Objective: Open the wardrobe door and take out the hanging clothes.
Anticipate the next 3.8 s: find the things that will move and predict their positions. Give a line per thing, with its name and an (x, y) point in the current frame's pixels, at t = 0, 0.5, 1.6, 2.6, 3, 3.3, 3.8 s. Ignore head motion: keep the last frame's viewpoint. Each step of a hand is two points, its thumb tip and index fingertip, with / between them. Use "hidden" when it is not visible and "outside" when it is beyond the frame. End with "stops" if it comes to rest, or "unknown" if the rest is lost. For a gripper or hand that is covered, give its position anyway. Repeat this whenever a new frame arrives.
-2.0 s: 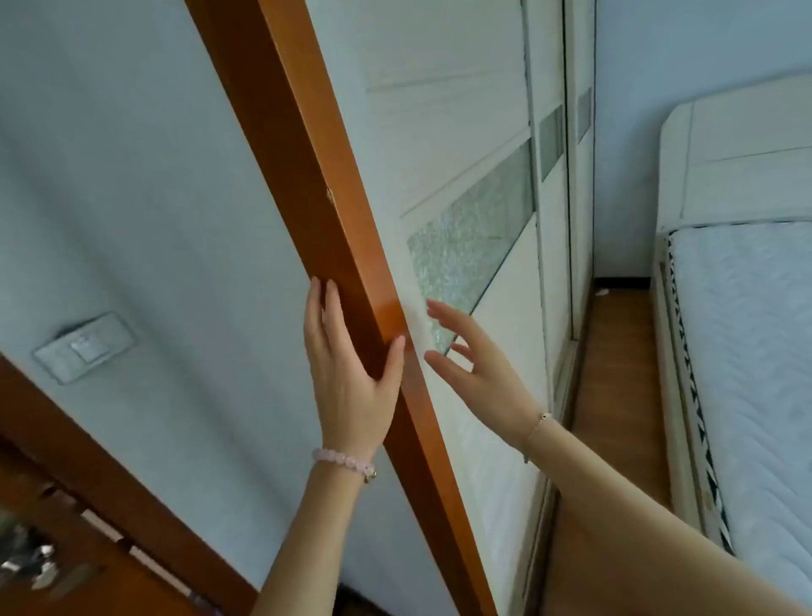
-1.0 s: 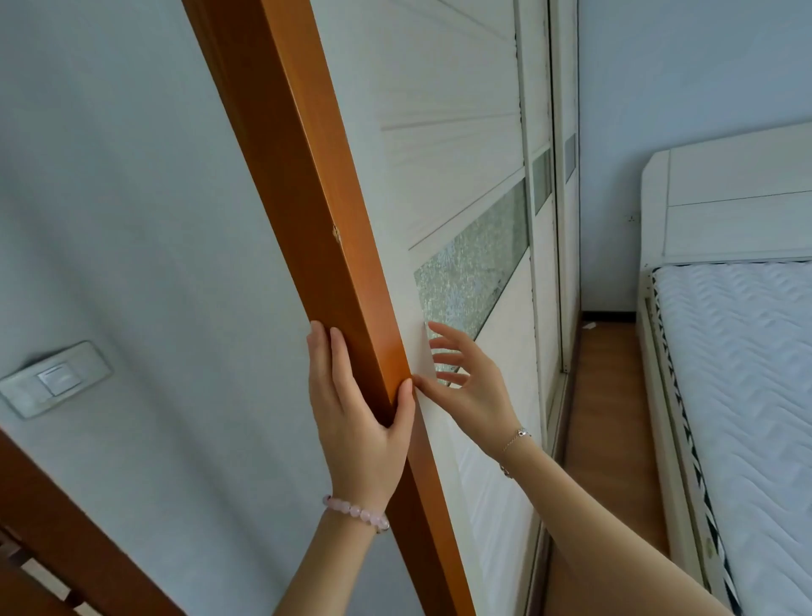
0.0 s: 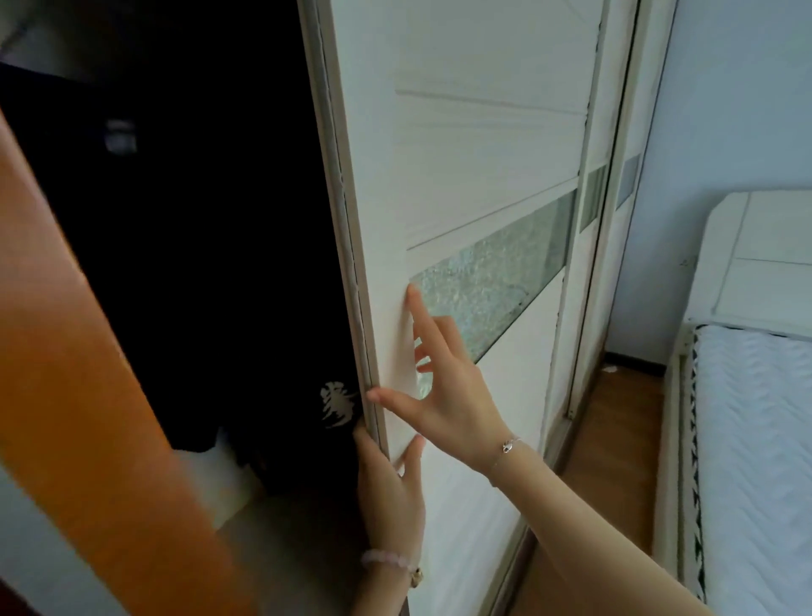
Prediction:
white sliding wardrobe door: (476, 279) (533, 239) (584, 204) hidden hidden hidden hidden
navy shorts on purple hanger: (190, 279) (190, 279) (190, 279) (190, 279) (190, 279) (98, 316) (52, 296)
gray shirt on blue hanger: hidden (428, 216) (428, 216) (428, 216) (428, 216) (351, 230) (319, 202)
left hand: (428, 433)/(366, 393) (475, 381)/(450, 363) (562, 289)/(543, 278) (474, 234)/(491, 206) (388, 66)/(400, 40) (269, 67)/(191, 31) (193, 78)/(173, 62)
right hand: (369, 392)/(421, 280) (453, 324)/(489, 249) (544, 248)/(559, 210) (465, 192)/(467, 162) (386, 53)/outside (302, 64)/(274, 45) (270, 85)/(280, 65)

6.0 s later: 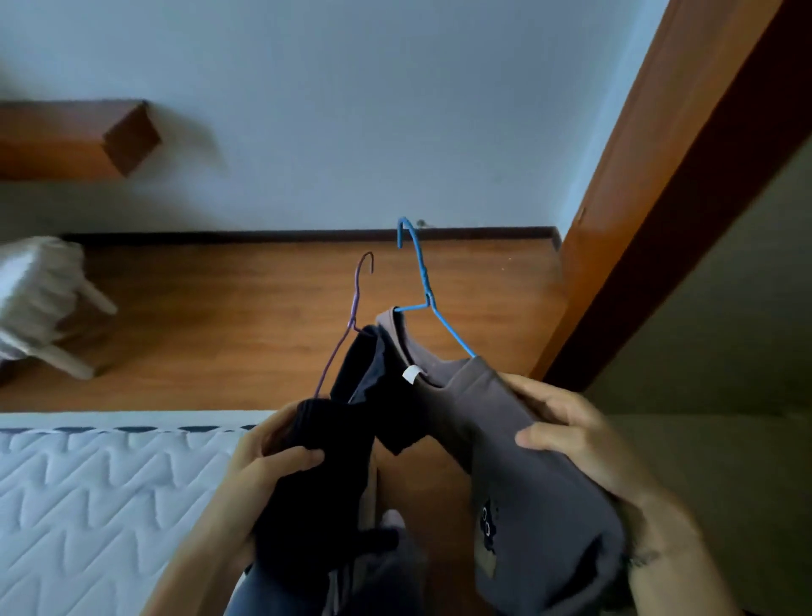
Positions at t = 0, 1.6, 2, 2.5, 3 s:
navy shorts on purple hanger: (324, 476) (185, 222) (35, 224) outside outside
gray shirt on blue hanger: (520, 483) (253, 183) (106, 196) outside outside
left hand: (331, 468)/(343, 413) (152, 185)/(143, 191) (12, 189)/outside outside outside
right hand: (514, 442)/(475, 385) (206, 121)/(183, 112) (40, 126)/(11, 120) outside outside

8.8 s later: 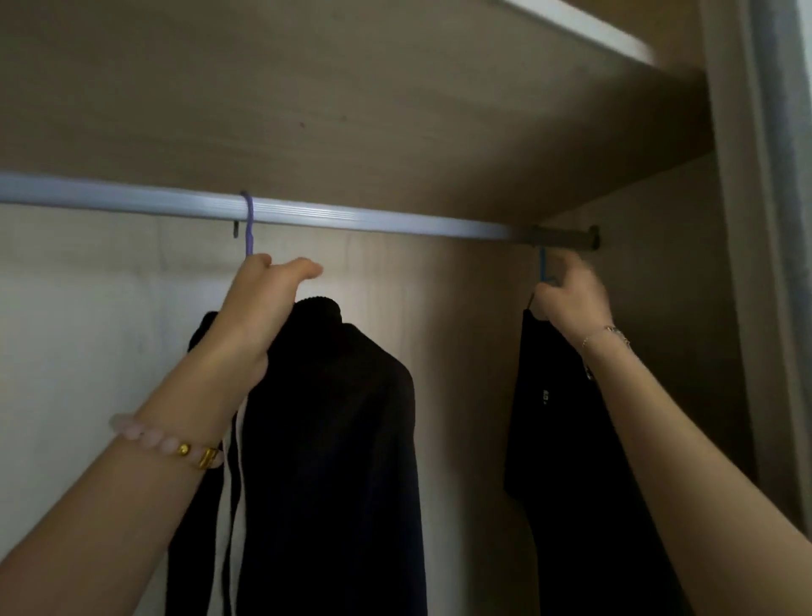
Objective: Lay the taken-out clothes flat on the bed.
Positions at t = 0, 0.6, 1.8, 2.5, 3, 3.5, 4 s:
black trousers on purple hanger: (311, 470) (303, 440) (121, 534) outside outside outside hidden
black logo T-shirt on blue hanger: (584, 470) (541, 423) (405, 507) outside outside hidden hidden
left hand: (324, 258)/(290, 251) (298, 308)/(282, 302) (202, 341)/(221, 310) unknown
right hand: (536, 283)/(543, 251) (497, 314)/(501, 306) (419, 396)/(387, 375) outside outside unknown

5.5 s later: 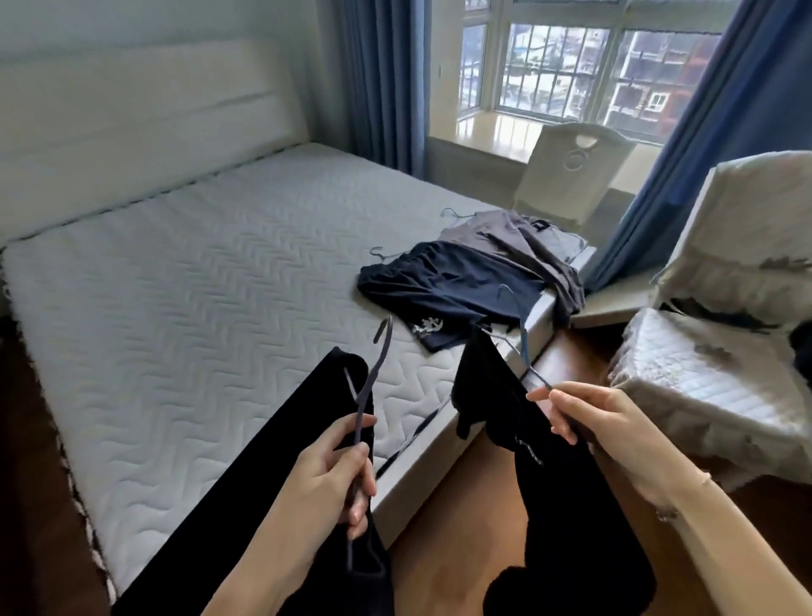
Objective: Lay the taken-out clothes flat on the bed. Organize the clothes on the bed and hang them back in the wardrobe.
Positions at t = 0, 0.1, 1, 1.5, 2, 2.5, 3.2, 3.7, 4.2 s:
black trousers on purple hanger: (260, 508) (295, 504) (408, 348) (506, 356) (453, 300) (249, 382) (248, 427) stops
black logo T-shirt on blue hanger: (558, 508) (564, 476) (493, 326) (519, 299) (531, 270) (375, 322) (372, 362) stops
left hand: (369, 442)/(388, 418) (399, 430)/(417, 407) (300, 210)/(331, 215) (384, 181)/(387, 198) (157, 69)/(180, 90) (164, 305)/(173, 308) (199, 351)/(195, 353) (289, 427)/(295, 415) (389, 444)/(382, 446)
right hand: (562, 397)/(526, 395) (570, 375)/(533, 379) (465, 187)/(467, 204) (527, 167)/(525, 187) (440, 113)/(440, 134) (311, 231)/(310, 240) (302, 299)/(301, 298) (386, 347)/(381, 348) (451, 360)/(447, 356)

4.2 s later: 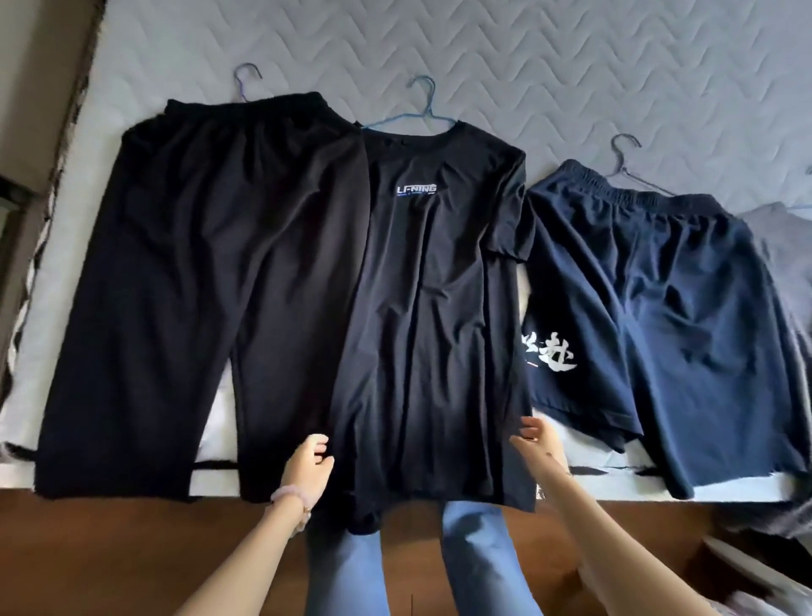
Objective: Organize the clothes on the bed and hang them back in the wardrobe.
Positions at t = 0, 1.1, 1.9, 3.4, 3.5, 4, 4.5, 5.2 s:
black logo T-shirt on blue hanger: (431, 324) (430, 314) (439, 328) (458, 290) (455, 292) (464, 293) (473, 272) (477, 261)
left hand: (329, 461)/(329, 445) (288, 470)/(278, 478) (333, 375)/(325, 359) (406, 281)/(404, 260) (407, 280)/(402, 260) (551, 195)/(558, 174) (589, 174)/(586, 180) (602, 134)/(590, 141)
right hand: (511, 443)/(515, 426) (593, 471)/(590, 486) (551, 361)/(545, 354) (660, 181)/(650, 188) (648, 193)/(641, 199) (597, 232)/(614, 204) (630, 189)/(623, 197) (606, 194)/(612, 194)

